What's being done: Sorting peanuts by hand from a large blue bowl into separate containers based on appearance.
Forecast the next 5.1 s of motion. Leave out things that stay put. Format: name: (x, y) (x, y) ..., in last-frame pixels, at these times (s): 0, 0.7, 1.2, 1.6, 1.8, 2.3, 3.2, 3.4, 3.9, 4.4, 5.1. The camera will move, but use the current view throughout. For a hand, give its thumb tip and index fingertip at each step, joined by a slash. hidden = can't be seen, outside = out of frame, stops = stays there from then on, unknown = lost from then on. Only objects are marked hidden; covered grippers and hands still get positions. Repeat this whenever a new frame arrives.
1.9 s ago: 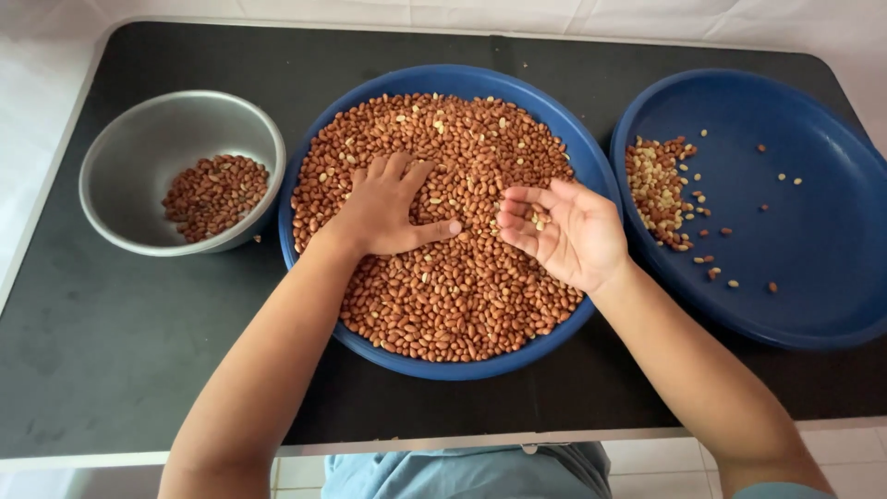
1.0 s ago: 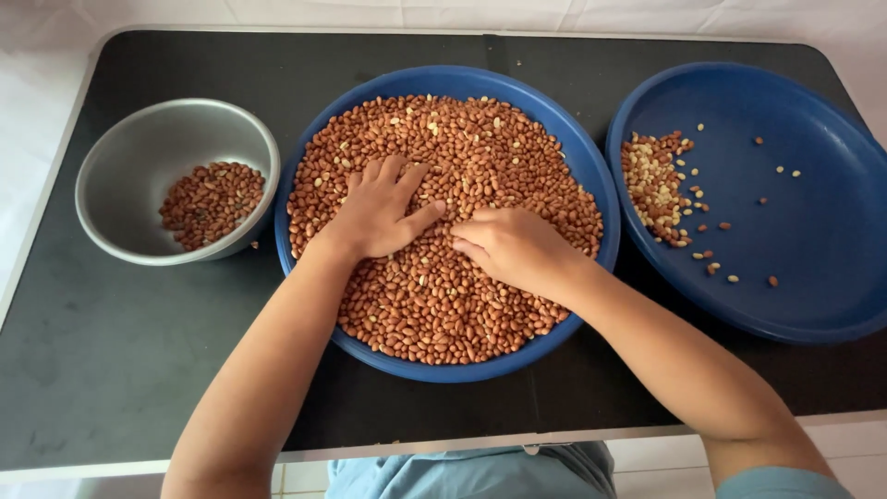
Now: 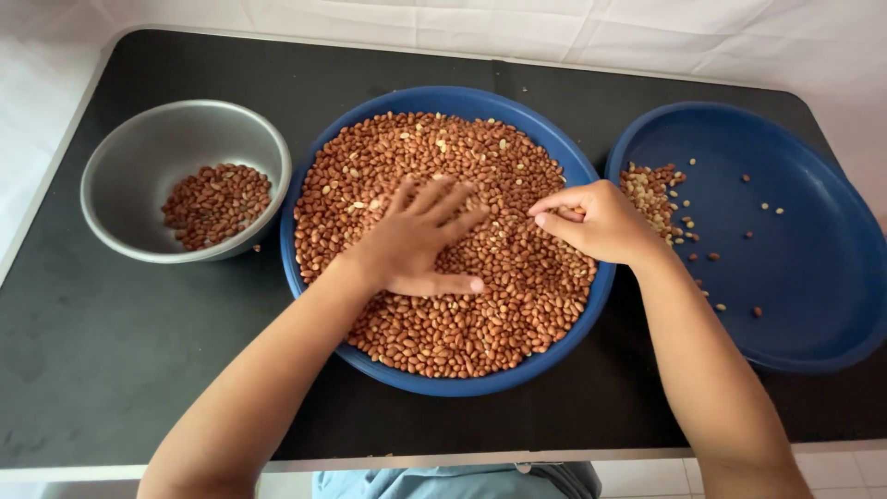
left hand: (492, 291)/(487, 210) (474, 270)/(459, 192) (470, 267)/(460, 192) (417, 229)/(455, 198) (421, 222)/(451, 190) (449, 232)/(453, 203) (430, 152)/(395, 148) (441, 163)/(412, 154) (406, 213)/(444, 156) (418, 133)/(428, 149) (455, 137)/(433, 132)
right hand: (542, 226)/(531, 211) (571, 241)/(563, 233) (563, 205)/(544, 211) (499, 279)/(497, 258) (496, 273)/(490, 257) (675, 156)/(649, 161) (476, 278)/(503, 174) (473, 263)/(484, 174) (502, 237)/(469, 190) (501, 167)/(488, 163) (522, 124)/(508, 135)

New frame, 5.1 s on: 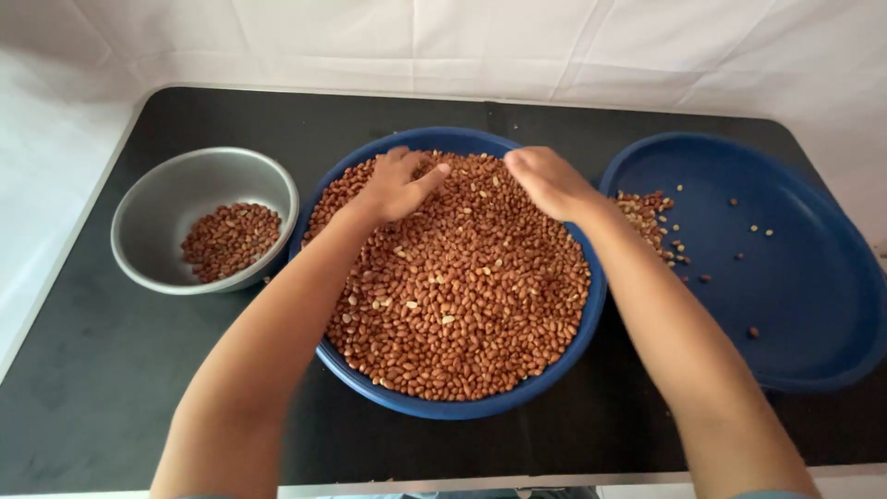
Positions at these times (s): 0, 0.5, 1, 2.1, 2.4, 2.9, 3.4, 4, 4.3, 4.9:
handful of red-skinned peanuts: (464, 177) (453, 192) (459, 215) hidden hidden hidden hidden hidden hidden hidden
left hand: (449, 170)/(430, 166) (467, 135)/(474, 167) (445, 232)/(452, 179) (446, 243)/(410, 156) (458, 314)/(445, 208) (412, 244)/(434, 216) (404, 221)/(441, 196) (374, 319)/(386, 303) (379, 308)/(390, 298) (418, 243)/(412, 201)
right hand: (510, 156)/(499, 166) (450, 137)/(441, 165) (515, 275)/(482, 195) (500, 215)/(507, 201) (472, 299)/(459, 213) (495, 247)/(482, 217) (509, 250)/(480, 210) (500, 227)/(494, 225) (497, 234)/(491, 231) (475, 290)/(465, 276)

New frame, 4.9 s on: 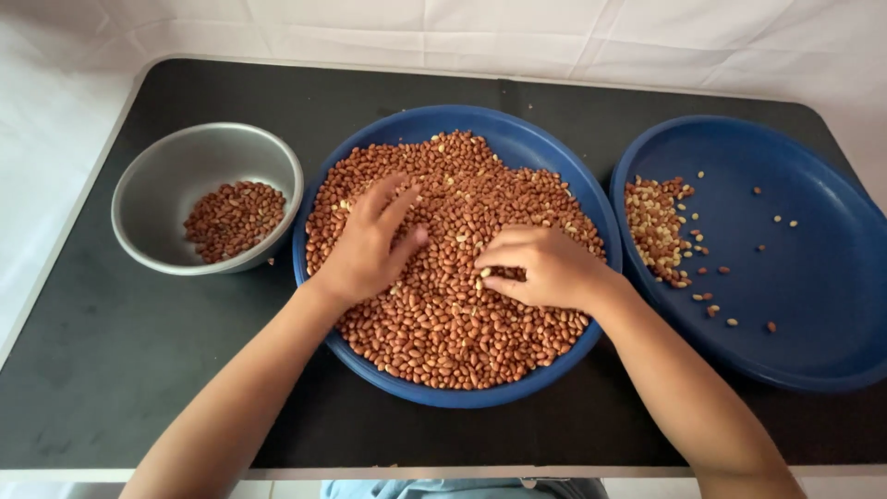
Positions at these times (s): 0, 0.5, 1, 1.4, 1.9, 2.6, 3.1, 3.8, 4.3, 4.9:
left hand: (427, 232)/(422, 187) (427, 240)/(417, 207) stops
right hand: (485, 282)/(476, 267) (491, 292)/(481, 282) (486, 290)/(490, 288) (549, 231)/(538, 231) (514, 326)/(498, 312) (516, 309)/(505, 287) (572, 217)/(553, 234) (527, 311)/(517, 292) (576, 236)/(566, 254) (559, 322)/(537, 303)

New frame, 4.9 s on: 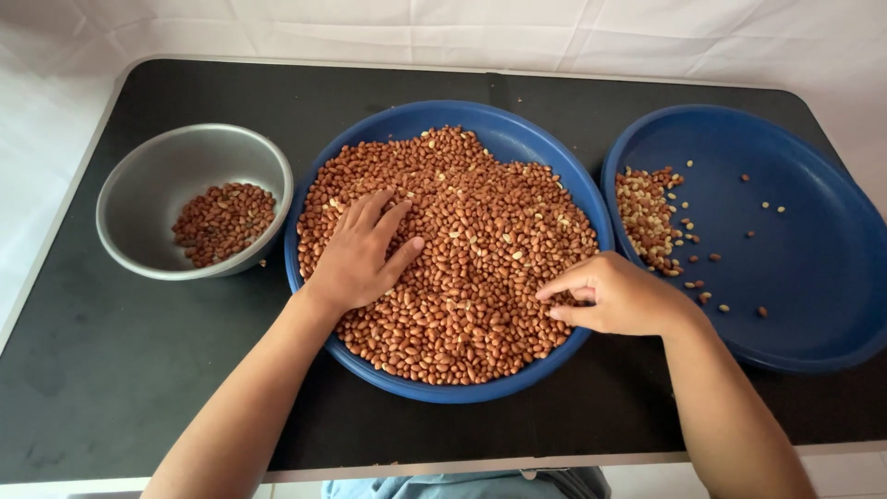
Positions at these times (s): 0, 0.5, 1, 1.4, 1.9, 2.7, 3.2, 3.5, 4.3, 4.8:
right hand: (553, 315)/(531, 297) (548, 312)/(532, 292) (548, 315)/(528, 300) (536, 316)/(520, 302) (510, 280)/(513, 269) (498, 322)/(479, 307) (498, 341)/(479, 324) (493, 335)/(481, 326) (516, 329)/(497, 321) (486, 335)/(474, 326)

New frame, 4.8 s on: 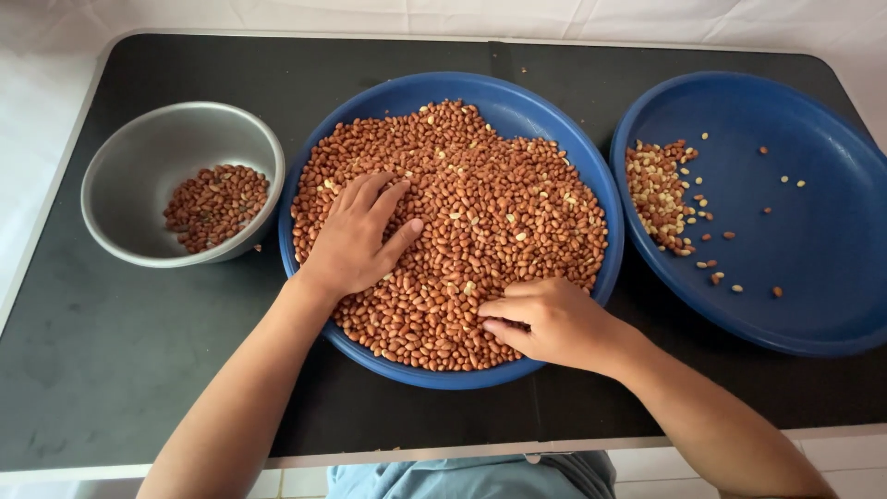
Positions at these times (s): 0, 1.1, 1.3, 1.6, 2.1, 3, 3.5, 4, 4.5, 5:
small bunch of pale peanuts: hidden (553, 254) hidden hidden hidden hidden hidden hidden hidden (533, 211)
right hand: (489, 321)/(477, 312) (580, 212)/(519, 213) (535, 247)/(515, 235) (475, 297)/(461, 278) (473, 296)/(463, 278) (477, 296)/(468, 289) (530, 236)/(510, 256) (486, 290)/(484, 282) (451, 288)/(441, 279) (531, 202)/(524, 204)

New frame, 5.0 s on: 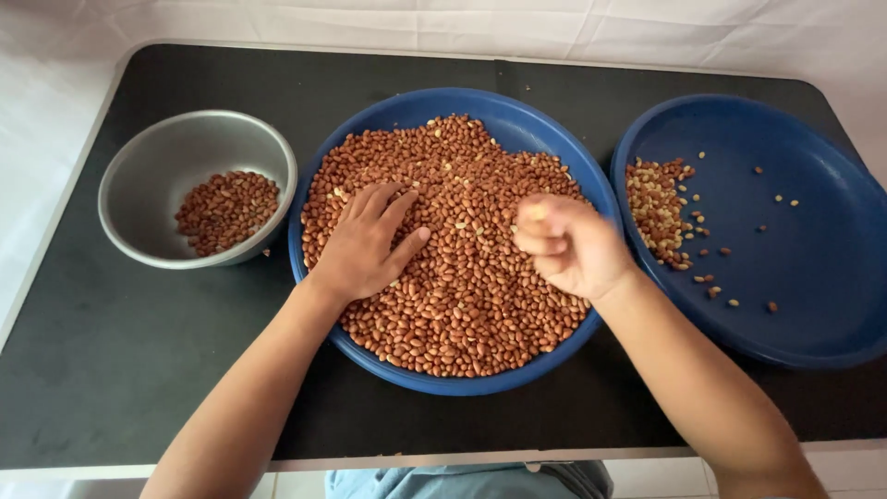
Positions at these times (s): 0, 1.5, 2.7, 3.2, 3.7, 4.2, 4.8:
left hand: (426, 228)/(415, 195) (428, 228)/(415, 193) (427, 228)/(415, 193) (427, 230)/(415, 193) (427, 229)/(415, 193) (427, 228)/(415, 192) (437, 247)/(416, 193)
right hand: (536, 213)/(529, 215) (553, 214)/(531, 195) (518, 315)/(510, 303) (487, 291)/(482, 286) (530, 312)/(518, 302) (504, 316)/(491, 314) (501, 272)/(489, 233)

